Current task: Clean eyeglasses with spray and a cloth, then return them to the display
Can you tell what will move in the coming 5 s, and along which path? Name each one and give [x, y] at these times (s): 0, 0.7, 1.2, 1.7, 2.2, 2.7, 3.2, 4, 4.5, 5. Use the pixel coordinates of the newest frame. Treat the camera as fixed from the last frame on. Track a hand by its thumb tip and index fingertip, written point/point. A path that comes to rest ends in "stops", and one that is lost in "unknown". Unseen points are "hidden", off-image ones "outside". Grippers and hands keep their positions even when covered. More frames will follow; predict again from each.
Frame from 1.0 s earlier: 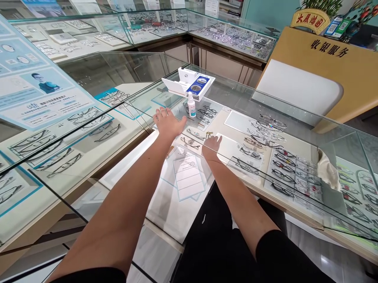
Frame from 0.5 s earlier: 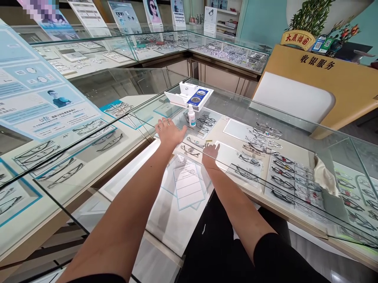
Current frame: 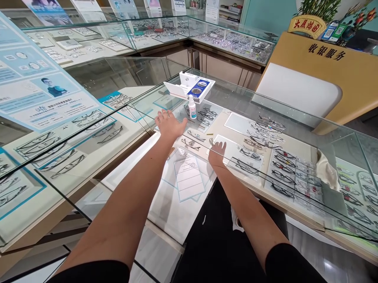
dark thin-rimmed eyeglasses: [215, 143] [216, 153] [217, 153] [217, 154] [220, 155] stops
light metal-frame eyeglasses: [266, 137] [266, 137] [266, 137] [266, 137] [266, 137] [266, 137] [269, 136] [214, 180] [221, 138] [231, 134]
left hand: [185, 118]/[168, 111] [186, 118]/[169, 110] [185, 118]/[169, 110] [186, 117]/[170, 110] [194, 122]/[188, 112] [270, 138]/[267, 139] [271, 139]/[268, 143] [219, 185]/[210, 182] [220, 143]/[221, 140] [232, 138]/[233, 137]
right hand: [215, 154]/[214, 148] [217, 166]/[216, 160] [218, 168]/[216, 160] [213, 170]/[211, 162] [272, 174]/[262, 171] [299, 171]/[296, 168] stops

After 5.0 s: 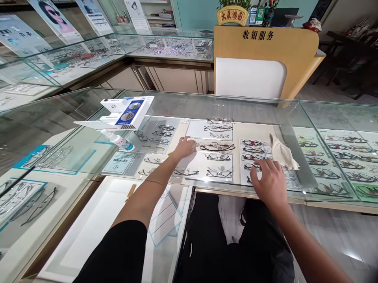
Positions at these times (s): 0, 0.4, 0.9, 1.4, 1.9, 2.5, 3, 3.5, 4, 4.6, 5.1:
dark half-rim eyeglasses: [217, 147] [217, 147] [217, 147] [223, 147] [211, 169] [168, 188] [189, 160] [193, 157] stops
left hand: [195, 148]/[197, 146] [193, 149]/[195, 148] [166, 220]/[172, 220] [228, 160]/[222, 158] [220, 186]/[215, 180] [168, 200]/[168, 197] [186, 164]/[189, 162] [189, 161]/[192, 161] [191, 160]/[193, 159] [189, 162]/[192, 160] [168, 225]/[173, 221]

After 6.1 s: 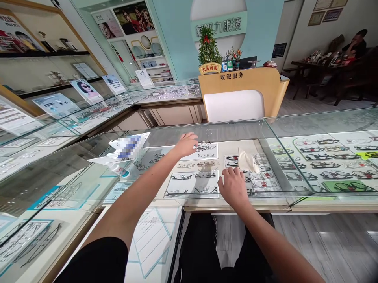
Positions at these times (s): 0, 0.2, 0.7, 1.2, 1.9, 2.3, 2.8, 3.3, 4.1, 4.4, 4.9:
thin wire-frame eyeglasses: [204, 148] [203, 148] [165, 213] [154, 224] [182, 165] [189, 157] stops
left hand: [195, 149]/[196, 149] [194, 149]/[195, 151] [156, 214]/[154, 220] [144, 230]/[144, 231] [173, 165]/[174, 167] [184, 156]/[186, 158] [186, 157]/[187, 158] [165, 194]/[175, 192] [179, 179]/[189, 182] [194, 152]/[200, 151] [197, 151]/[200, 152]

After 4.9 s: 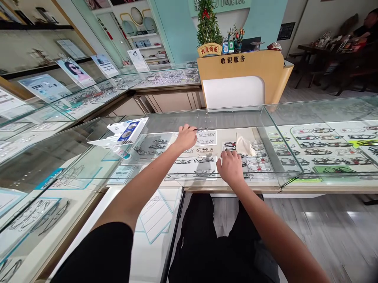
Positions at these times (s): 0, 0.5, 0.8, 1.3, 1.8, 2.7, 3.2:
dark round-frame eyeglasses: [198, 130] [165, 203] [153, 181] [175, 145] [188, 136] stops
left hand: [196, 136]/[199, 137] [160, 208]/[163, 210] [159, 189]/[162, 183] [180, 151]/[178, 145] [191, 140]/[190, 138] [179, 162]/[183, 162] [158, 233]/[159, 231]

